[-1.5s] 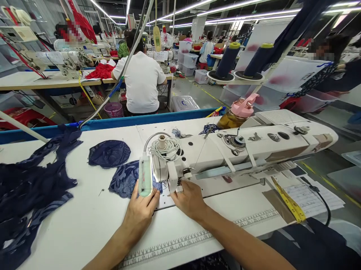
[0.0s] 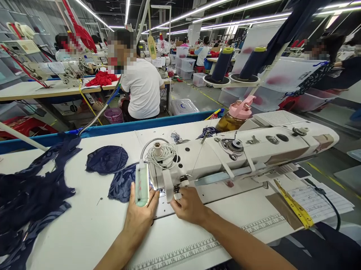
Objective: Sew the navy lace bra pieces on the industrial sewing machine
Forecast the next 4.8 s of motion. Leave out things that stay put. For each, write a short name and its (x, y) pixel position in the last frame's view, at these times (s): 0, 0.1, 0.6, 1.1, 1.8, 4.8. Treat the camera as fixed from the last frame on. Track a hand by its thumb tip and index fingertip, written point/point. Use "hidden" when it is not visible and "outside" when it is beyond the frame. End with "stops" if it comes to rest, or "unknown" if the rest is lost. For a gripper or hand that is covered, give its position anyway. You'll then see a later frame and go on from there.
right hand: (176, 196)/(180, 207) (175, 196)/(179, 206) (177, 197)/(182, 209) (178, 195)/(174, 193) (181, 192)/(174, 191) unknown

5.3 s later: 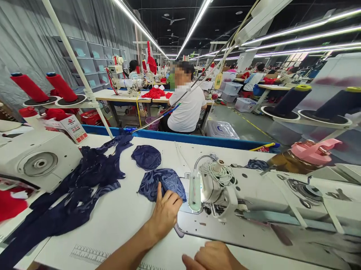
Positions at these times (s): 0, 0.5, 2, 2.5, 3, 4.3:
navy patterned lace bra cup: (161, 185) (160, 182) (176, 248) (186, 258) (183, 257) (146, 180)

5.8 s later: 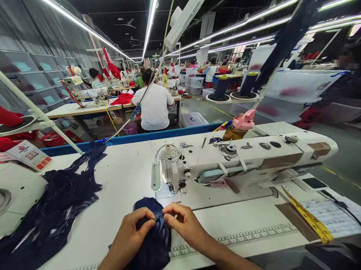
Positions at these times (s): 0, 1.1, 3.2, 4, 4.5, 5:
navy patterned lace bra cup: (153, 238) (150, 243) (146, 242) (157, 244) (154, 252) (130, 250)
plain navy rounded bra cup: (148, 211) (149, 210) (144, 209) (154, 208) (153, 207) hidden
left hand: (155, 219)/(153, 227) (157, 224)/(154, 229) (152, 221)/(154, 219) (159, 215)/(159, 219) (151, 223)/(150, 224) (137, 214)/(139, 212)
right hand: (165, 214)/(164, 216) (173, 216)/(173, 229) unknown

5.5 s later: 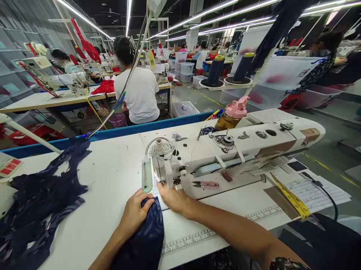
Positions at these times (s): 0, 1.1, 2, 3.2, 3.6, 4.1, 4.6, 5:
navy patterned lace bra cup: (144, 238) (161, 207) (148, 230) (148, 226) (149, 224) (150, 222) (147, 226) (148, 223)
left hand: (153, 197)/(154, 201) (160, 188)/(159, 188) (159, 190)/(156, 187) (159, 188)/(155, 186) (158, 186)/(154, 188) unknown
right hand: (163, 189)/(159, 188) (166, 194)/(166, 190) (165, 200)/(164, 188) (167, 198)/(165, 189) (167, 193)/(165, 188) (171, 194)/(168, 194) (180, 185)/(176, 188) (180, 184)/(177, 188)

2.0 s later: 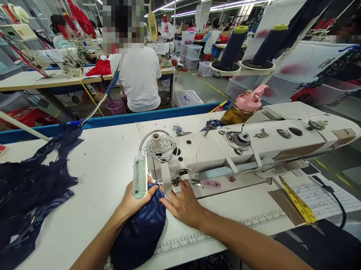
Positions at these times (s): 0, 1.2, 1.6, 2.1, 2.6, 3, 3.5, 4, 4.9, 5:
navy patterned lace bra cup: (141, 229) (141, 224) (143, 222) (144, 219) (141, 220) (142, 221) (145, 221) (143, 220) (136, 263) outside
right hand: (161, 198)/(160, 186) (163, 196)/(161, 187) (164, 191)/(162, 185) (168, 193)/(165, 192) (178, 183)/(174, 186) (179, 183)/(174, 187) (173, 195)/(165, 192) (170, 194)/(167, 193) (158, 235)/(152, 239) (148, 246)/(148, 246)

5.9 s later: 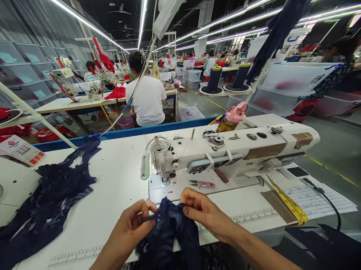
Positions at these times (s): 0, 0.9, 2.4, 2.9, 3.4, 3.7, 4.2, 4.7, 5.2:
navy patterned lace bra cup: (169, 232) (174, 226) (116, 171) stops
long navy bra band with lace panels: hidden hidden hidden (128, 228) outside (178, 206) (168, 223) (169, 221) (170, 218)
left hand: (156, 218)/(145, 222) (166, 209)/(164, 212) (0, 184)/outside (96, 249)/(90, 241) outside (96, 230)/(114, 210) (177, 253)/(170, 218) (187, 252)/(180, 225) (185, 246)/(177, 217)
right hand: (180, 208)/(185, 209) (168, 211)/(163, 207) unknown

